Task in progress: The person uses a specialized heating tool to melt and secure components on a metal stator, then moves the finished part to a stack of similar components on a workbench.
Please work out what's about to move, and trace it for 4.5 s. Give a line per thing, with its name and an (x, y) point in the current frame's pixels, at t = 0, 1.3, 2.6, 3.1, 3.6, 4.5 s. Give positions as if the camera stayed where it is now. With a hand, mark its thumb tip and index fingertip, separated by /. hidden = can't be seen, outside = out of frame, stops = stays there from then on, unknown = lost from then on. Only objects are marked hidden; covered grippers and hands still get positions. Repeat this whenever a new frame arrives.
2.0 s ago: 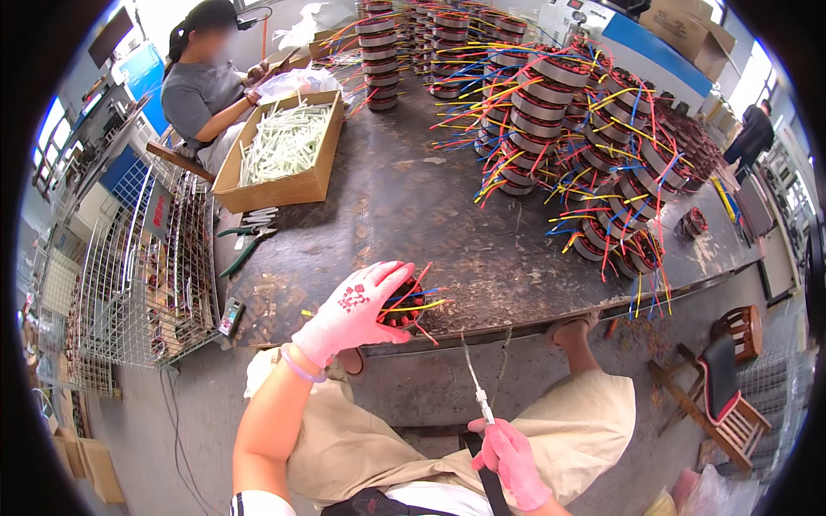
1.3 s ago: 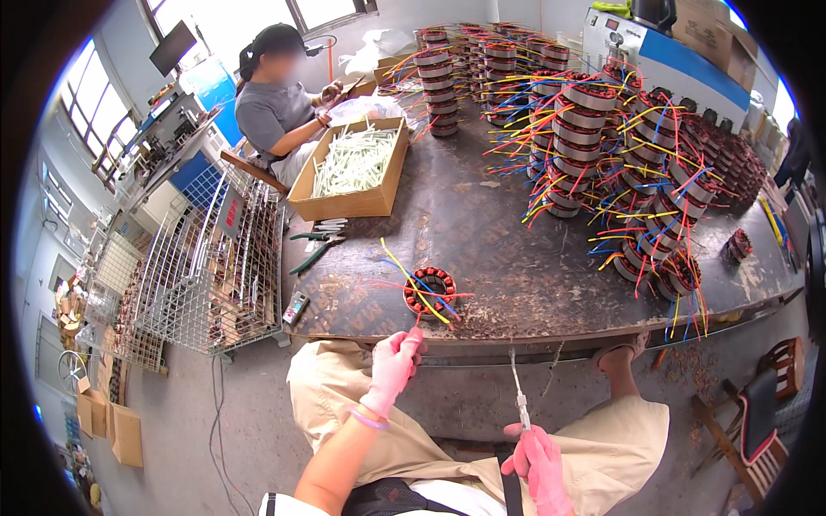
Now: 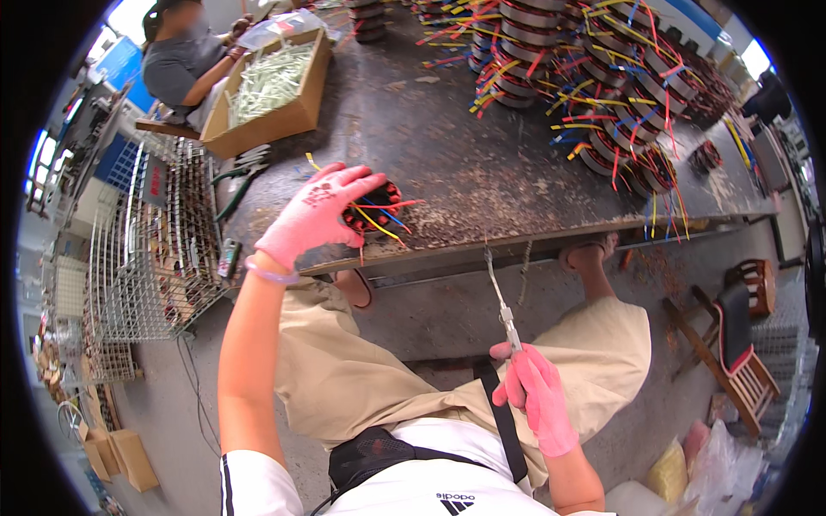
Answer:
wound stator with coloured wires: (372, 209) (390, 211) stops
gas torch with thin metal nozzle: (510, 328) (474, 329) (471, 331) (470, 331) stops
left hand: (351, 243)/(380, 173) (385, 244)/(389, 175) (393, 254)/(394, 180) stops
right hand: (521, 353)/(496, 352) (485, 353)/(463, 357) (484, 352)/(462, 360) (481, 355)/(460, 359) stops

